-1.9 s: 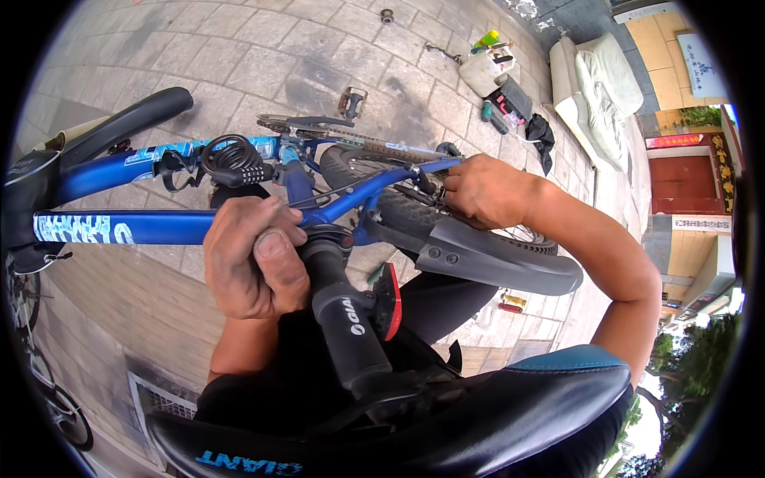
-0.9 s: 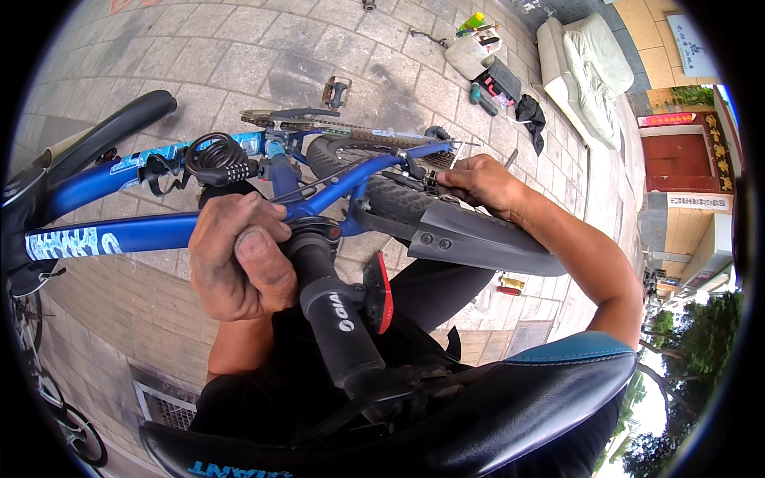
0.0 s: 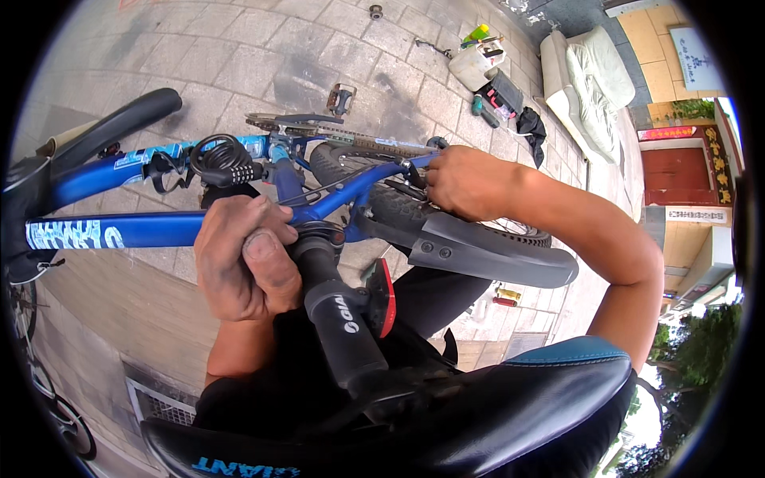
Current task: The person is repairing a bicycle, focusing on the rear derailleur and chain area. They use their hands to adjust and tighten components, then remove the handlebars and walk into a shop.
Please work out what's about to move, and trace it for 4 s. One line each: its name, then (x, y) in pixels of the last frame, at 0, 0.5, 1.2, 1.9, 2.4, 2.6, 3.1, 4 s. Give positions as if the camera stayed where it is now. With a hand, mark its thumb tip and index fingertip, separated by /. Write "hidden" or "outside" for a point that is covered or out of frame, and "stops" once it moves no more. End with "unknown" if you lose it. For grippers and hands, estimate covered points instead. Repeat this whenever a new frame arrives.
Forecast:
blue mountain bike: (293, 197) (289, 200) (297, 199) (298, 197) (299, 194) (300, 197) (298, 199) (314, 197)
left hand: (271, 236)/(257, 197) (275, 239)/(262, 197) (273, 236)/(259, 194) (276, 236)/(265, 194) (280, 238)/(267, 196) (277, 237)/(263, 199) (277, 239)/(262, 200) (243, 232)/(234, 192)
right hand: (453, 200)/(453, 195) (450, 191)/(463, 187) (440, 188)/(446, 203) (439, 189)/(452, 203) (443, 195)/(450, 202) (450, 199)/(453, 194) (448, 190)/(464, 193) (428, 186)/(438, 205)

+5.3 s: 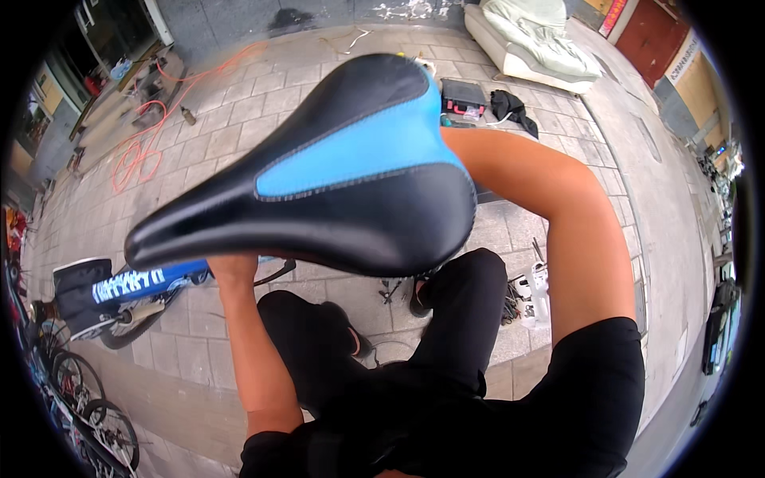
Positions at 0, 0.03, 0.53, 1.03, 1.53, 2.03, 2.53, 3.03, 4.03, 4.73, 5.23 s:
blue mountain bike: (245, 265) (263, 256) (291, 181) (291, 188) (294, 190) (296, 209) (297, 219) (297, 230) stops
metal hex key: hidden hidden hidden (355, 183) (418, 179) (410, 197) (410, 195) (409, 191) (407, 183) (380, 186) (379, 192)
left hand: (255, 215)/(252, 208) (256, 211)/(254, 206) (273, 167)/(280, 174) (271, 188)/(274, 194) (280, 174)/(289, 187) (374, 182)/(372, 189) (387, 200)/(386, 201) (390, 205)/(388, 205) (387, 200)/(389, 200) (366, 186)/(368, 193) (364, 180)/(368, 186)
right hand: (402, 199)/(395, 192) (402, 198)/(397, 191) (392, 187)/(394, 182) (378, 186)/(381, 191) (413, 180)/(421, 190) (404, 196)/(406, 205) (404, 192)/(405, 202) (403, 190)/(406, 201) (401, 187)/(406, 190) (398, 189)/(394, 194) (403, 195)/(394, 198)

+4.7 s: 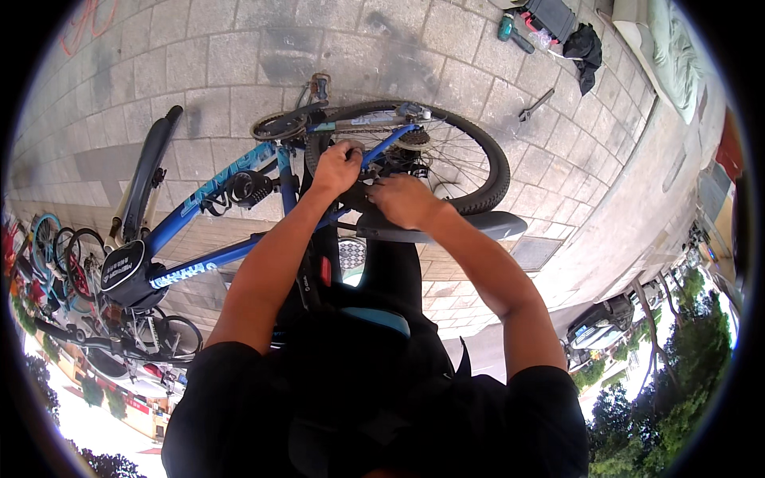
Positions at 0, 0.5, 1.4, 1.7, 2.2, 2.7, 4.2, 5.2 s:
metal hex key: (369, 182) (367, 180) (392, 179) (390, 181) (394, 180) (381, 182) (388, 181) (399, 187)
left hand: (357, 152)/(358, 149) (357, 150)/(360, 144) (361, 150)/(362, 146) (363, 152)/(364, 148) (365, 154)/(367, 149) (360, 149)/(363, 144) (359, 148)/(362, 145) (373, 187)/(378, 183)
right hand: (381, 203)/(377, 198) (384, 202)/(377, 195) (397, 166)/(396, 172) (401, 170)/(398, 173) (399, 166)/(398, 171) (390, 173)/(391, 168) (393, 188)/(395, 196) (402, 183)/(408, 200)

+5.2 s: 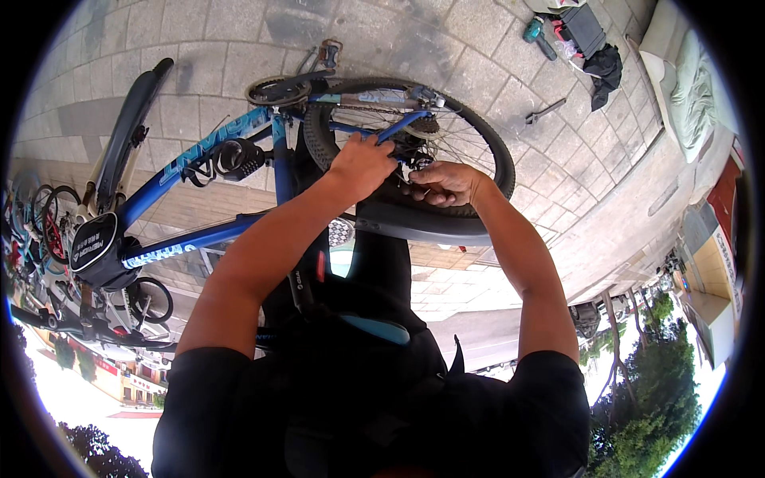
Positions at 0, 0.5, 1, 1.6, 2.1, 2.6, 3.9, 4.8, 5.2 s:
metal hex key: (406, 177) (414, 184) (409, 186) (407, 184) (409, 185) (402, 150) (399, 171) (408, 153) (410, 150)
left hand: (378, 172)/(384, 169) (398, 182)/(394, 182) (393, 182)/(389, 183) (387, 180)/(391, 181) (384, 174)/(394, 159) (371, 167)/(373, 152) (374, 170)/(377, 157) (378, 170)/(377, 167) (384, 173)/(384, 168)
right hand: (411, 174)/(413, 192) (416, 177)/(419, 189) (411, 182)/(416, 191) (410, 181)/(412, 192) (415, 192)/(424, 194) (389, 163)/(394, 171) (397, 162)/(400, 163) stops

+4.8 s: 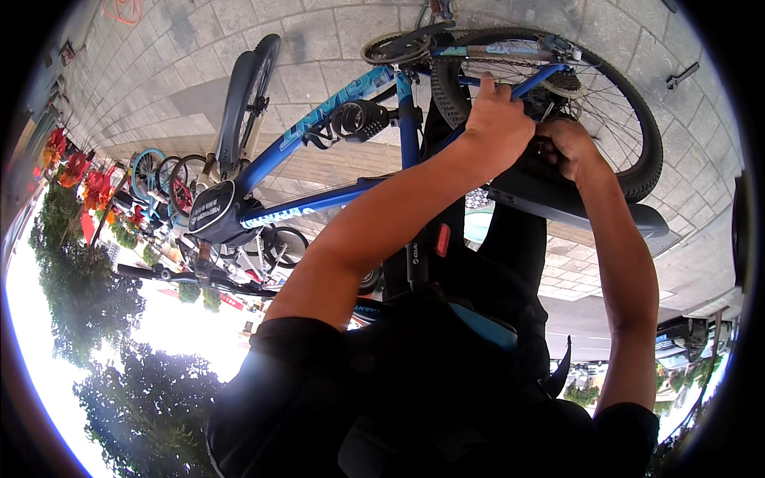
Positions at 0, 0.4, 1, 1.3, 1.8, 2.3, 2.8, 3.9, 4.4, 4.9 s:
metal hex key: (546, 114) (548, 110) (545, 116) (535, 124) (529, 127) (522, 130) (522, 128) (526, 127) (534, 131) (535, 130)
left hand: (513, 132)/(512, 128) (520, 135)/(520, 130) (524, 135)/(523, 130) (516, 132)/(512, 100) (510, 133)/(501, 113) (507, 129)/(501, 107) (506, 125)/(503, 111) (484, 84)/(493, 78) (487, 84)/(495, 81) (491, 84)/(496, 80)
right hand: (533, 124)/(534, 131) (535, 118)/(538, 126) (543, 111)/(545, 121) (537, 119)/(536, 126) (539, 121)/(534, 125) (535, 124)/(531, 128) (535, 118)/(534, 124) (534, 123)/(537, 121) (545, 120)/(543, 125) (545, 117)/(541, 120)

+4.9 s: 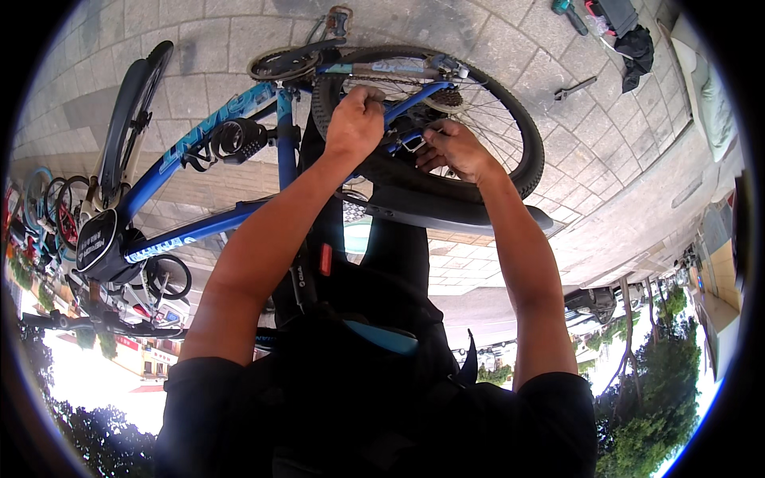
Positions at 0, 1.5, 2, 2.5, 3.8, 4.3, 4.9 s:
right hand: (425, 132)/(420, 135) (417, 132)/(415, 139) (395, 177)/(389, 168) (405, 176)/(399, 172) (430, 132)/(423, 142) stops

